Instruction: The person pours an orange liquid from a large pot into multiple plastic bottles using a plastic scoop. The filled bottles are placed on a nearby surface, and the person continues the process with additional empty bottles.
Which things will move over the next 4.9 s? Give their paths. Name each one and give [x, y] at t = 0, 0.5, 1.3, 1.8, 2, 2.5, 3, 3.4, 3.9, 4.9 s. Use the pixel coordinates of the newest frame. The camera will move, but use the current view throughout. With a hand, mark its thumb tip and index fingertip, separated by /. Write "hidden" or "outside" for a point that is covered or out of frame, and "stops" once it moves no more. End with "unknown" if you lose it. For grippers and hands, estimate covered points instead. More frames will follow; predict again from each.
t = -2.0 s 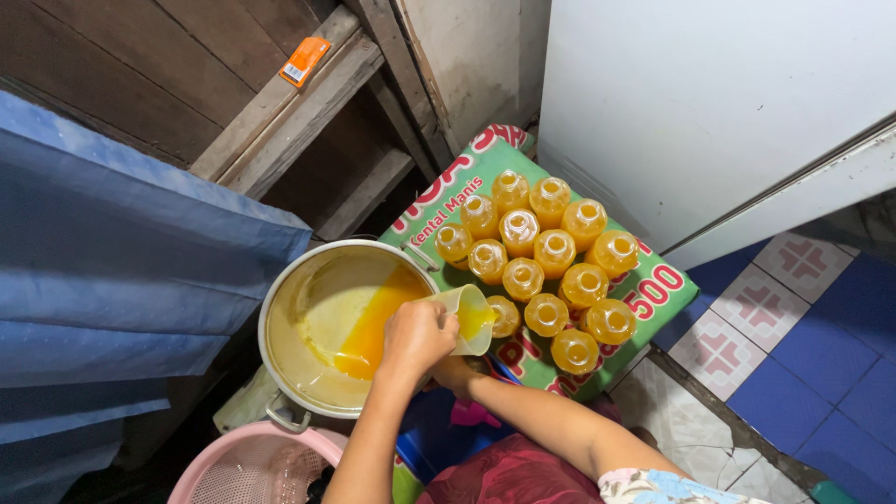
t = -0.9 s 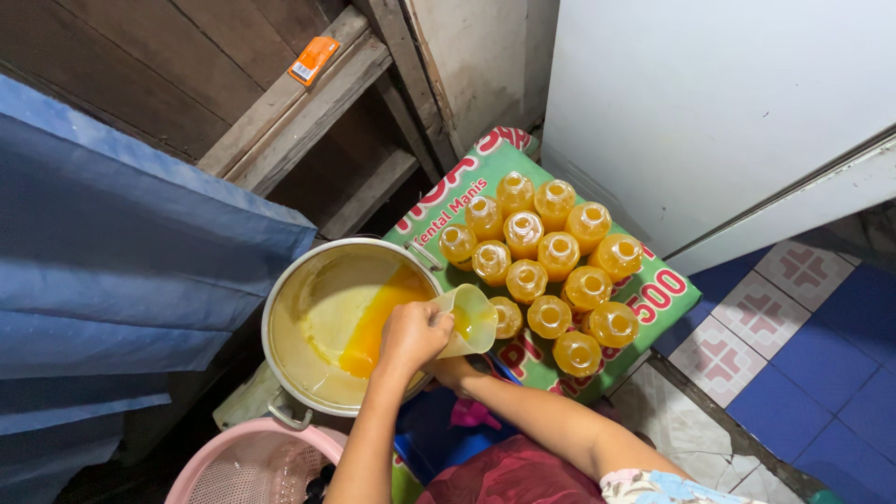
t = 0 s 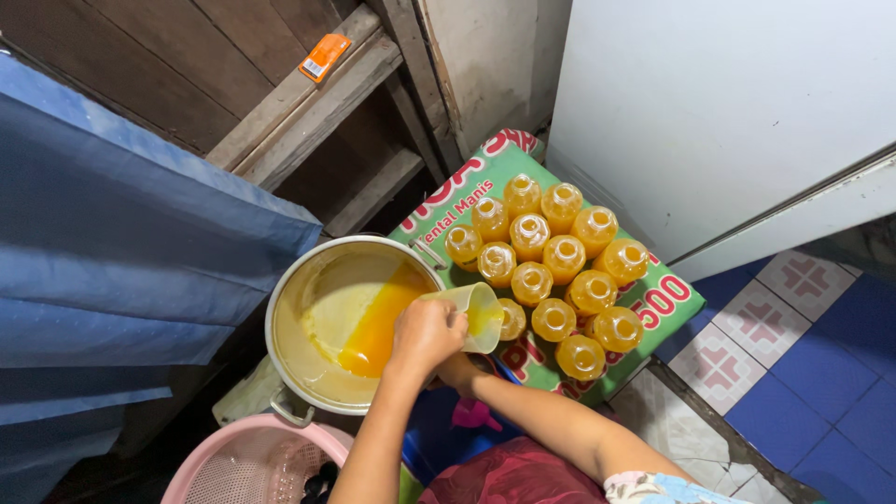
translucent plastic measuring scoop: [473, 318] [449, 300] [381, 319] [366, 333] [372, 323] [396, 324] [374, 348] stops
left hand: [463, 315]/[452, 319] [423, 313]/[424, 328] [400, 362]/[398, 348] [394, 385]/[382, 369] [383, 395]/[368, 383] [382, 420]/[368, 405] [289, 499]/[212, 479] outside outside outside
right hand: [414, 354]/[414, 354] [413, 342]/[416, 342] [410, 360]/[409, 364] [396, 372]/[395, 371] [406, 353]/[406, 349] [423, 359]/[430, 349] [317, 475]/[277, 415] outside outside outside/[261, 481]

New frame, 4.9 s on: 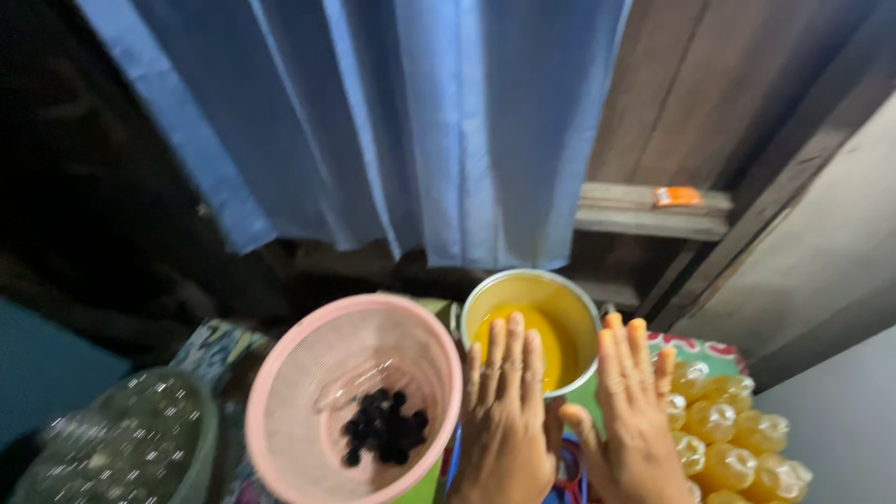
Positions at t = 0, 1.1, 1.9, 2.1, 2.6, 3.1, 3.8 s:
empty clear plastic bottle: [357, 384] [348, 390] [411, 351] [478, 350] [614, 362] [615, 396] [607, 407]
left hand: [559, 398]/[525, 333] [344, 417]/[335, 381] [397, 388]/[382, 360] [458, 390]/[452, 347] [596, 382]/[593, 341] [521, 359]/[514, 334] [492, 343]/[482, 319]
right hand: [567, 407]/[609, 336] [483, 419]/[490, 398] [447, 434]/[457, 378] [466, 430]/[479, 365] [605, 389]/[627, 347] [614, 397]/[634, 379] [599, 395]/[618, 374]

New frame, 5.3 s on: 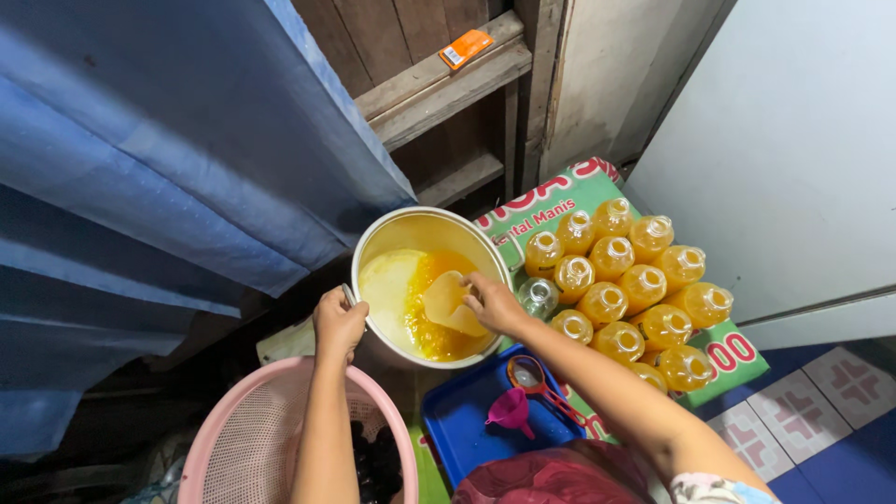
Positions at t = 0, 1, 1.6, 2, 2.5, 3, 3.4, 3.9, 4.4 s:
translucent plastic measuring scoop: [452, 302] [438, 305] [432, 313] [431, 296] [428, 292] [440, 263] [447, 250] [415, 228] [419, 243]
empty clear plastic bottle: [536, 298] [536, 298] [536, 298] [536, 298] [536, 298] [521, 292] [508, 287] [487, 278] [369, 329]
left hand: [361, 306]/[360, 307] [363, 300]/[364, 295] [347, 319]/[334, 296] [374, 342]/[364, 333] [429, 379]/[431, 380] [519, 336]/[502, 303] [548, 288]/[538, 269] [494, 275]/[477, 256] [381, 316]/[364, 303]
right hand: [467, 298]/[463, 284] [454, 326]/[445, 321] [461, 306]/[461, 301] [467, 294]/[471, 289] [465, 289]/[469, 284] [478, 253]/[479, 249] [490, 242]/[492, 237] [467, 214]/[469, 208] [468, 215]/[468, 208]

